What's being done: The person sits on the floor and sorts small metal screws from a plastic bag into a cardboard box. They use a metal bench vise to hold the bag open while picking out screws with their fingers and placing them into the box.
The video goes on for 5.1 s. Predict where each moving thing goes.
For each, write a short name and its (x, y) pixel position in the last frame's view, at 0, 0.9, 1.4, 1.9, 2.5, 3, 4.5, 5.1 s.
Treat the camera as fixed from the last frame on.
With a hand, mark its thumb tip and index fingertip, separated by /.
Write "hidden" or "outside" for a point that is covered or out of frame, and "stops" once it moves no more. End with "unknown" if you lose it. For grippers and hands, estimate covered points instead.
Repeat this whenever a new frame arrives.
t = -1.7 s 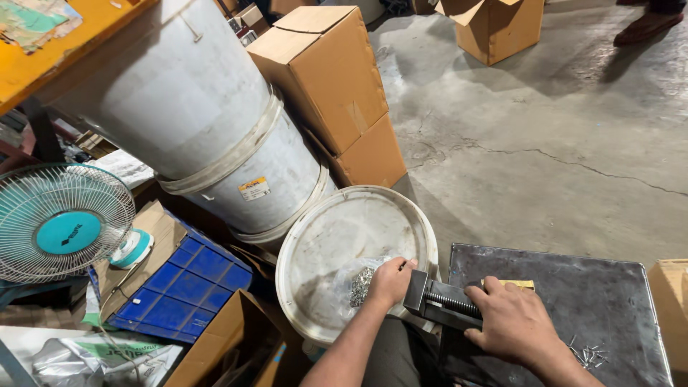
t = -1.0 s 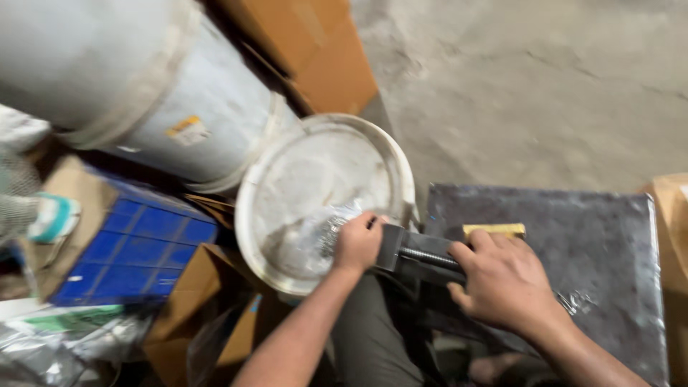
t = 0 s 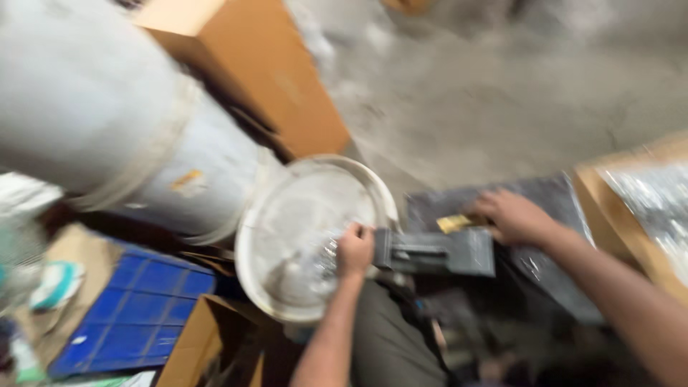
brass rod: (462, 221) outside outside outside outside outside (578, 335) (569, 274)
left hand: (373, 217)/(367, 226) outside outside outside outside outside (414, 289)/(394, 267) (354, 231)/(349, 230)
right hand: (470, 228)/(452, 207) outside/(576, 385) outside outside outside outside (571, 359)/(581, 289) (572, 265)/(559, 263)

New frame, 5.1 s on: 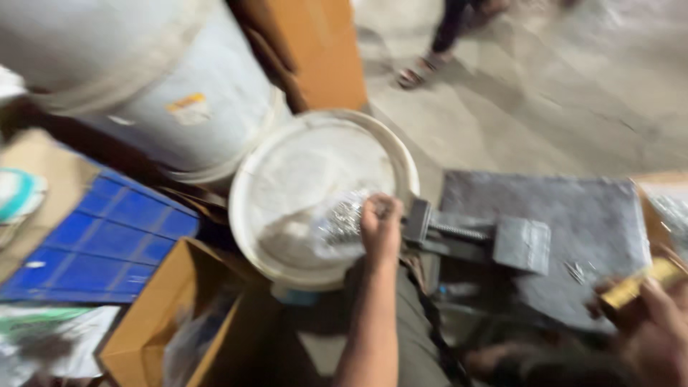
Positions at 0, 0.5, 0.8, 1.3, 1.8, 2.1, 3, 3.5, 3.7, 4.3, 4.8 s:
brass rod: (641, 284) (646, 285) (663, 322) (568, 249) (561, 225) hidden hidden hidden hidden hidden hidden
steel bench vise: (476, 235) (471, 233) (463, 240) (464, 243) (466, 242) (466, 248) (467, 249) (466, 246) stops
left hand: (396, 194)/(388, 193) (403, 195)/(407, 195) (403, 202)/(408, 204) (394, 207)/(394, 217) (525, 287)/(509, 212) (499, 260)/(507, 226) (497, 266)/(508, 229) (501, 274)/(511, 229) (499, 270)/(507, 233) (503, 277)/(509, 232) (497, 271)/(508, 232)
right hand: (649, 275)/(627, 270) (648, 268)/(635, 258) outside (630, 215)/(613, 249) (610, 186)/(591, 222) (588, 183)/(575, 219) (567, 209)/(563, 241) (555, 198)/(551, 231) (576, 211)/(566, 241) (558, 219)/(554, 246) (572, 242)/(564, 269)

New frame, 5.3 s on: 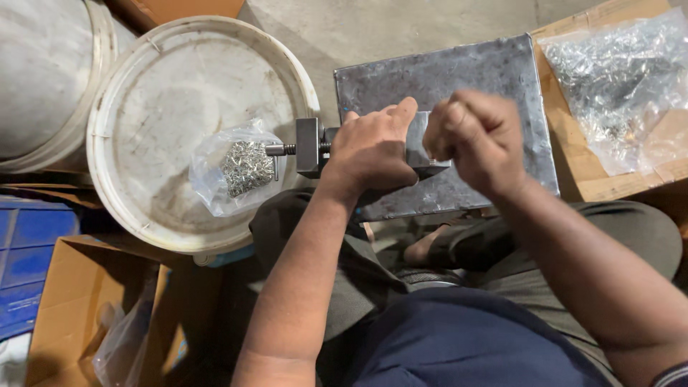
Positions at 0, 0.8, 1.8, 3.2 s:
left hand: (405, 172)/(404, 125) (407, 177)/(401, 126) (408, 175)/(406, 122) (434, 186)/(413, 105)
right hand: (451, 110)/(449, 145) (531, 95)/(514, 127) (466, 95)/(468, 127) (582, 126)/(559, 156)

